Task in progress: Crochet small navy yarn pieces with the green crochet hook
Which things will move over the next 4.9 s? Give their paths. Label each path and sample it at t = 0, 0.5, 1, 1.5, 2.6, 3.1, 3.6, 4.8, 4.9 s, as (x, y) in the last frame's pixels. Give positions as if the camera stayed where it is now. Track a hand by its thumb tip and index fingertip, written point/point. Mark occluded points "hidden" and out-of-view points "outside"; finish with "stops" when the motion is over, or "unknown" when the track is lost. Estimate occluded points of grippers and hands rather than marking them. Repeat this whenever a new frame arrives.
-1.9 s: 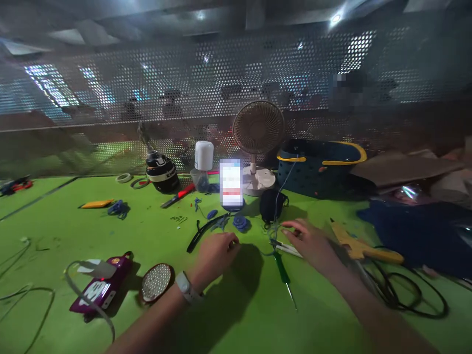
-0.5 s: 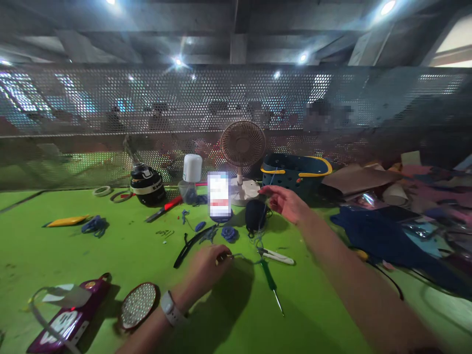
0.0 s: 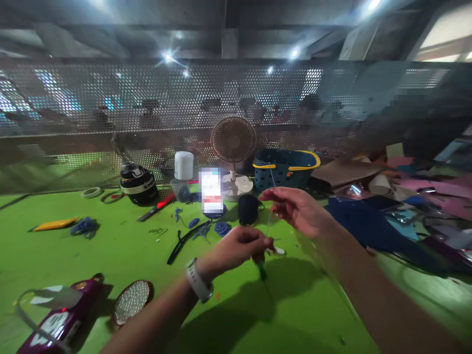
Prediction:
blue yarn strand: (270, 218) (277, 195) (270, 221) (225, 222) (225, 248) (229, 250) (229, 257) (239, 247) (239, 247)
left hand: (272, 240)/(269, 250) outside (271, 246)/(268, 252) (224, 232)/(226, 241) (230, 248)/(228, 254) (235, 253)/(231, 261) (234, 256)/(230, 266) (238, 269)/(248, 261) (238, 265)/(247, 258)

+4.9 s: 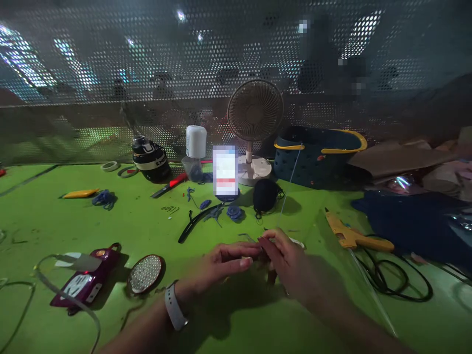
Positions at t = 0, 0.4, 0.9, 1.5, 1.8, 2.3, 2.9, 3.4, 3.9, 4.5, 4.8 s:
green crochet hook: (276, 262) (276, 262) (276, 262) (276, 262) (276, 262) (276, 262) (282, 241) (287, 223) (277, 228) (266, 247) (262, 261)
blue yarn strand: (260, 246) (251, 248) (248, 245) (248, 240) (249, 243) (237, 223) (237, 227) (244, 231) (248, 234) (258, 238) (260, 238)
white thread snips: (294, 242) (294, 242) (294, 242) (285, 239) (281, 237) (274, 235) (278, 226) (276, 225) stops
left hand: (254, 261)/(264, 253) (253, 255)/(250, 252) (255, 258)/(242, 247) (242, 244)/(230, 235) (239, 247)/(231, 232) (226, 227)/(217, 220) (230, 229)/(221, 222) (237, 236)/(228, 228) (244, 245)/(238, 234) (233, 229)/(243, 236) (258, 233)/(263, 238)
right hand: (258, 238)/(258, 249) (250, 243)/(252, 255) (250, 246)/(251, 258) (264, 234)/(265, 246) (265, 230)/(266, 240) (278, 239)/(279, 240) (293, 255)/(277, 240) (281, 224)/(287, 220) (271, 231)/(277, 226) (260, 247)/(266, 243) (258, 261)/(263, 255)

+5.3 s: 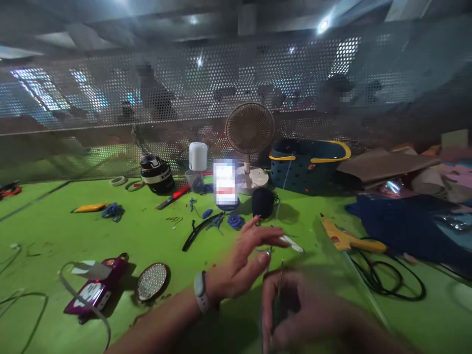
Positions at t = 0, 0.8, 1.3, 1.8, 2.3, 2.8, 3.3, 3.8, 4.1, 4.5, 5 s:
green crochet hook: (277, 307) (292, 233) (288, 233) (285, 233) (267, 237) (255, 227) (246, 222) (270, 251) (279, 243) (291, 225) (295, 225)
blue yarn strand: (269, 262) (258, 262) (258, 256) (266, 246) (263, 244) (250, 248) (247, 243) (252, 243) (254, 236) (266, 244) (271, 248)
left hand: (267, 251)/(285, 238) (228, 234)/(246, 232) (223, 236)/(236, 222) (233, 248)/(248, 235) (261, 244)/(262, 253) (244, 226)/(250, 241) (238, 225)/(242, 237) (252, 241)/(257, 258) (248, 238)/(261, 257) (265, 260)/(259, 278) (267, 273)/(262, 290)
right hand: outside/(271, 323) (290, 226)/(290, 225) (288, 225)/(287, 224) (287, 224)/(285, 222) (267, 234)/(269, 233) (244, 263)/(249, 264) (254, 251)/(261, 259) (260, 253)/(255, 238) (265, 244)/(259, 237) (284, 220)/(277, 218) (286, 220)/(281, 218)

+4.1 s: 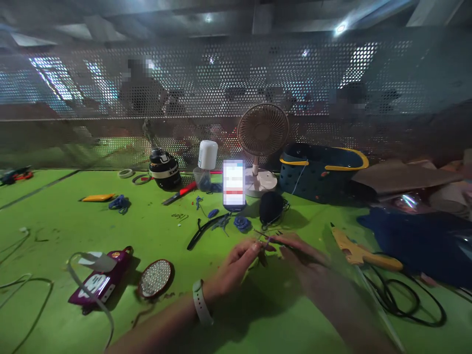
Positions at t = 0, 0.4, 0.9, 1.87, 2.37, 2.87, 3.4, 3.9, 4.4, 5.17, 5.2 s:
green crochet hook: (294, 252) (305, 234) (311, 235) (306, 231) (307, 233) (292, 243) (330, 218) (368, 208) (353, 211) (330, 190) (329, 189)
blue yarn strand: (265, 242) (277, 250) (283, 256) (273, 258) (269, 267) (269, 297) (293, 189) (310, 194) (272, 250) (299, 207) (298, 206)
left hand: (259, 244)/(271, 264) (275, 268)/(268, 286) (278, 282)/(270, 299) (228, 229)/(250, 230) (242, 296)/(251, 268) unknown
right hand: (277, 252)/(271, 243) (298, 228)/(289, 224) (302, 228)/(294, 225) (303, 226)/(300, 223) (303, 231)/(297, 226) (288, 248)/(275, 238) (327, 214)/(316, 209) (368, 207)/(351, 203) (349, 208)/(342, 200) (308, 179)/(302, 177) (308, 179)/(302, 176)

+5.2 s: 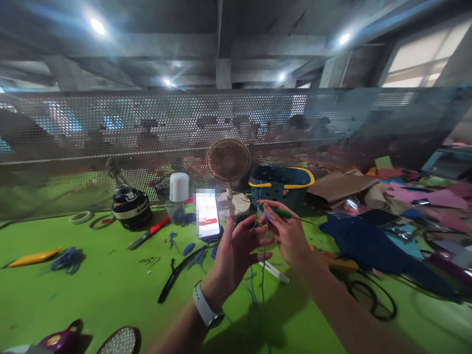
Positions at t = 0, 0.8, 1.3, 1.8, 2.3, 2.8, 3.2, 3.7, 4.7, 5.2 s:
green crochet hook: (282, 212) (284, 211) (290, 229) (286, 241) (267, 252) (267, 253) (268, 254) (265, 249) (257, 264) (261, 282)
blue yarn strand: (262, 231) (261, 227) (248, 216) (254, 225) (240, 236) (238, 238) (238, 239) (238, 237) (238, 263) (231, 265)
left hand: (232, 216)/(258, 218) (210, 224)/(233, 204) (156, 245)/(224, 222) (243, 227)/(255, 226) (239, 240)/(243, 226) (238, 243)/(236, 235) (236, 241)/(239, 239) (240, 245)/(237, 232) (243, 269)/(249, 256) (230, 267)/(227, 246)
right hand: (263, 206)/(261, 203) (266, 205)/(265, 201) (273, 217)/(272, 208) (270, 233)/(266, 225) (250, 244)/(243, 237) (250, 246)/(242, 240) (251, 245)/(243, 242) (248, 243)/(242, 236) (245, 266)/(238, 253) (246, 276)/(238, 268)

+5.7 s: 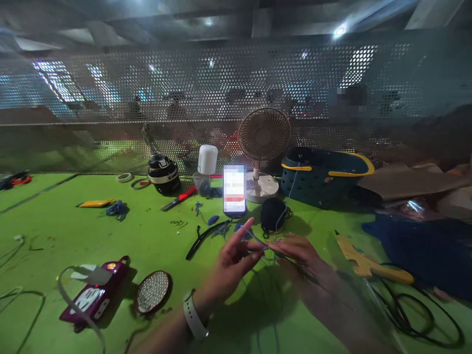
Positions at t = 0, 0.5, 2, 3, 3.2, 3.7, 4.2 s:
green crochet hook: (295, 265) (288, 271) (284, 278) (286, 272) (285, 275) (284, 274) (288, 259)
left hand: (261, 255)/(252, 222) (263, 253)/(251, 222) (262, 252)/(233, 217) (258, 249)/(236, 218) (255, 245)/(239, 218) (259, 247)/(231, 217) (260, 251)/(238, 219)
right hand: (280, 260)/(273, 247) (275, 266)/(270, 253) (273, 266)/(263, 258) (270, 267)/(261, 251) (268, 268)/(261, 253) (271, 266)/(261, 256) (272, 259)/(264, 249)

